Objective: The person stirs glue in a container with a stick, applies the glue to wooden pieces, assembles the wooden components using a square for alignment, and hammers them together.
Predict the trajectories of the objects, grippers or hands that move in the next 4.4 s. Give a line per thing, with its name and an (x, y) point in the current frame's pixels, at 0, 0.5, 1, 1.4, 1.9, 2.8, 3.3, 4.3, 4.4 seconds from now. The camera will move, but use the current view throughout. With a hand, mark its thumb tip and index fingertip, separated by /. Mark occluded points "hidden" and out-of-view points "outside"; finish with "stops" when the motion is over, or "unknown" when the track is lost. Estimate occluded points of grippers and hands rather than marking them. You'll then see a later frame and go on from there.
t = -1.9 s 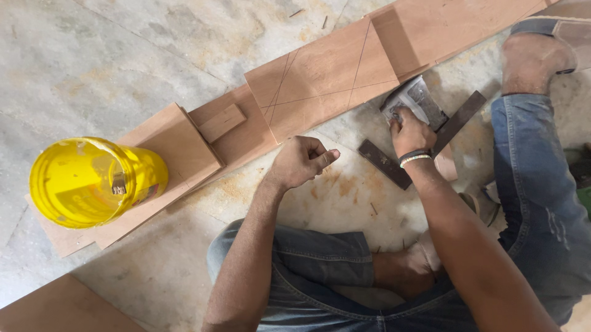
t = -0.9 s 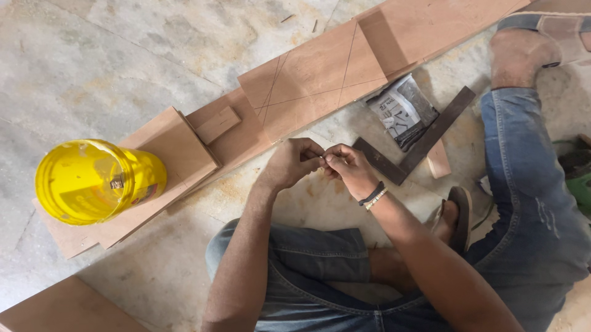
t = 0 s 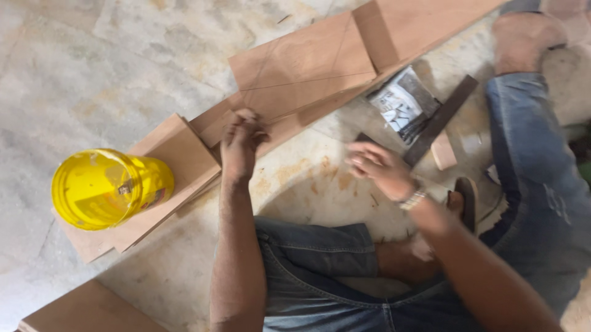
pencil-marked plywood block: (303, 66) (298, 69) (300, 58) (287, 61) (283, 60) stops
wooden-handled hammer: hidden (590, 274) outside (518, 213) (348, 118) (322, 136) (314, 130) stops
small metal nail: (265, 128) (246, 116) (250, 107) (254, 99) (265, 100) (267, 102) (265, 102) (270, 98) (270, 98)
left hand: (250, 124)/(254, 122) (249, 120)/(250, 116) (247, 113)/(245, 108) (254, 99)/(255, 95) (264, 103)/(266, 101) (263, 105)/(267, 101) (264, 104)/(268, 100) (266, 119)/(241, 81) (266, 118)/(241, 81)
right hand: (357, 159)/(348, 145) (587, 249)/outside (550, 270)/(556, 260) (526, 84)/(534, 76) (355, 157)/(352, 140) (337, 173)/(337, 140) (328, 167)/(328, 130) (334, 169)/(334, 142) (335, 169)/(337, 143)

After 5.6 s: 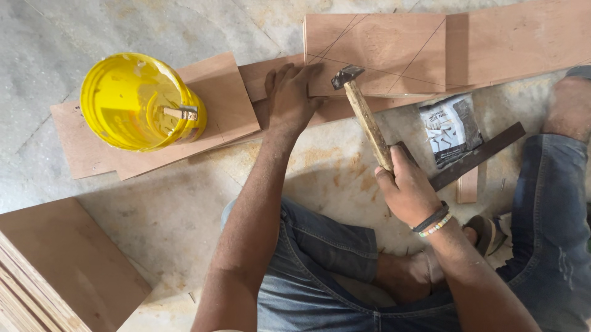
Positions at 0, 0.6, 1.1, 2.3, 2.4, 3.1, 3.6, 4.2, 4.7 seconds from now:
wooden-handled hammer: (372, 132) (370, 132) (378, 127) (375, 134) (379, 138) (386, 141) (374, 133) (399, 161) (406, 137)
small wooden strip: (257, 89) (257, 89) (257, 89) (257, 89) (257, 89) (257, 89) (257, 89) (282, 83) (291, 54)
left hand: (324, 102)/(319, 65) (325, 101)/(318, 64) (324, 100)/(319, 64) (323, 99)/(314, 62) (323, 103)/(311, 56) (328, 99)/(318, 49) (328, 99)/(317, 49) (289, 86)/(280, 67) (294, 69)/(285, 38)
right hand: (378, 167)/(388, 155) (375, 165)/(383, 153) (386, 150)/(392, 139) (376, 168)/(374, 154) (378, 172)/(373, 157) (387, 171)/(387, 154) (378, 168)/(383, 156) (396, 193)/(391, 175) (402, 166)/(397, 151)

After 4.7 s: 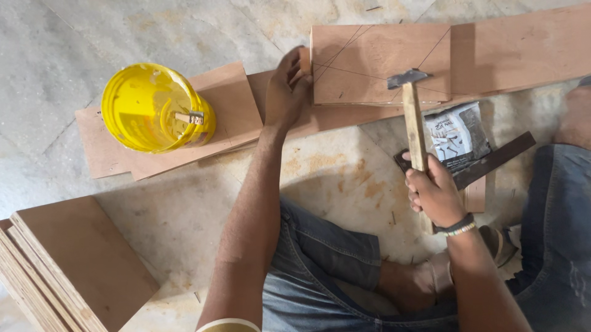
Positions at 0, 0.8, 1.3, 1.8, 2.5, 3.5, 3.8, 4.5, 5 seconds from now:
wooden-handled hammer: (416, 145) (486, 126) (476, 135) (412, 135) (378, 145) (384, 140) (422, 121) (381, 144) (514, 131)
small wooden strip: (304, 63) (314, 65) (312, 66) (314, 63) (313, 64) (312, 68) (312, 64) stops
left hand: (307, 77)/(298, 48) (318, 80)/(300, 58) (318, 80)/(300, 59) (307, 75)/(300, 58) (329, 84)/(299, 56) (327, 84)/(298, 58) (327, 85)/(299, 58) (325, 84)/(302, 56) (323, 83)/(301, 56)
right hand: (412, 173)/(407, 159) (470, 150)/(458, 141) (468, 151)/(455, 142) (406, 160)/(401, 149) (379, 175)/(390, 160) (384, 163)/(387, 154) (409, 166)/(405, 143) (379, 182)/(378, 166) (397, 170)/(403, 157)

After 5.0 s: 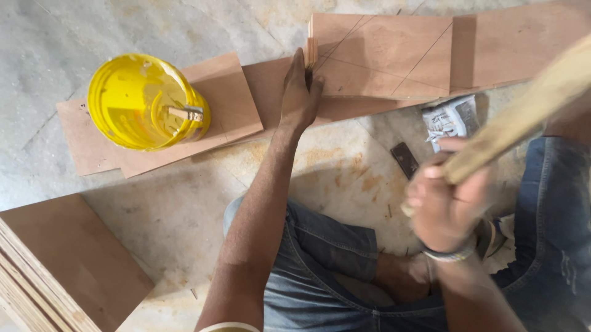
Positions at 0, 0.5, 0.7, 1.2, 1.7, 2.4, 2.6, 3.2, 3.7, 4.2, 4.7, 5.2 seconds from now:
wooden-handled hammer: (513, 124) (409, 120) (410, 93) (530, 56) (459, 88) (372, 178) (379, 189) stops
left hand: (319, 75)/(296, 46) (318, 74)/(296, 48) (317, 71)/(295, 44) (314, 67)/(292, 40) (313, 69)/(291, 43) (296, 60)/(296, 48) stops
right hand: (396, 163)/(401, 150) (397, 160)/(410, 147) (398, 158)/(403, 144) (429, 148)/(434, 136) (412, 148)/(417, 138) (383, 195)/(384, 184) (441, 129)/(446, 122) (435, 83)/(446, 70) (434, 83)/(447, 67) (429, 89)/(446, 65) (429, 97)/(449, 64) (429, 100)/(449, 64)

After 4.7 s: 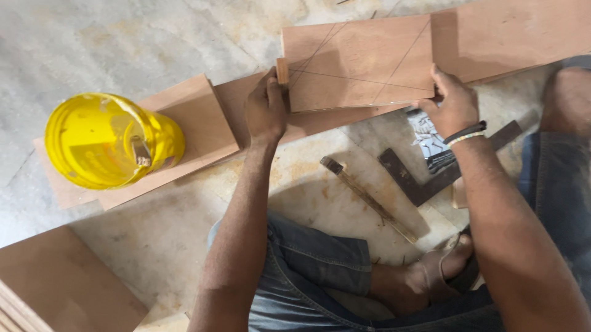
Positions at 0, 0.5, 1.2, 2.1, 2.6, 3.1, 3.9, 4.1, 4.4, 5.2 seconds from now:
pencil-marked plywood block: (358, 63) (357, 64) (359, 61) (356, 72) (352, 65) (365, 73) (347, 81) stops
small wooden strip: (283, 74) (282, 74) (284, 72) (269, 99) (262, 101) stops
plastic packet of nails: (430, 140) (430, 140) (430, 140) (430, 140) (430, 140) (430, 140) (430, 140) (472, 141) (458, 131) (449, 133)
left hand: (270, 79)/(274, 67) (270, 80)/(272, 69) (287, 92)/(270, 71) (289, 92)/(257, 64) (310, 95)/(271, 77) (355, 66)/(339, 44) (337, 159)/(334, 154) (369, 167)/(358, 148) (375, 180)/(359, 167) (368, 174)/(355, 159)
right hand: (415, 103)/(434, 67) (415, 106)/(434, 67) (416, 104)/(433, 66) (408, 109)/(426, 74) (403, 115)/(429, 77) (379, 129)/(375, 121) (420, 150)/(419, 148) (422, 141)/(421, 134) (422, 140)/(425, 135) (418, 146)/(420, 129)

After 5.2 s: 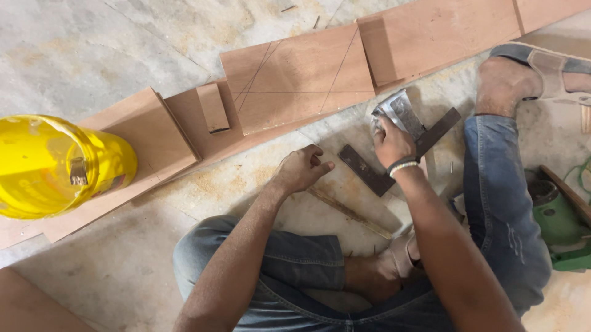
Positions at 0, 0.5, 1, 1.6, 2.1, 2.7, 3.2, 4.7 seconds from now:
pencil-marked plywood block: (297, 77) (297, 77) (297, 77) (297, 77) (297, 77) (300, 77) (274, 67) (274, 67)
wooden-handled hammer: (344, 209) (344, 209) (344, 209) (344, 209) (344, 209) (344, 209) (344, 209) (358, 136)
small metal nail: hidden hidden hidden hidden (341, 150) (311, 139) (314, 131) (314, 92)
left hand: (332, 166)/(319, 152) (332, 166)/(318, 152) (332, 165)/(319, 151) (333, 164)/(318, 150) (339, 161)/(335, 141) (322, 138)/(317, 138) (318, 135)/(316, 130) (310, 94)/(309, 94)
right hand: (377, 133)/(377, 116) (378, 132)/(387, 115) (377, 125)/(383, 113) (372, 138)/(375, 136) (360, 142)/(359, 141) (366, 93)/(372, 89) (341, 126)/(340, 123) (361, 165)/(356, 135)

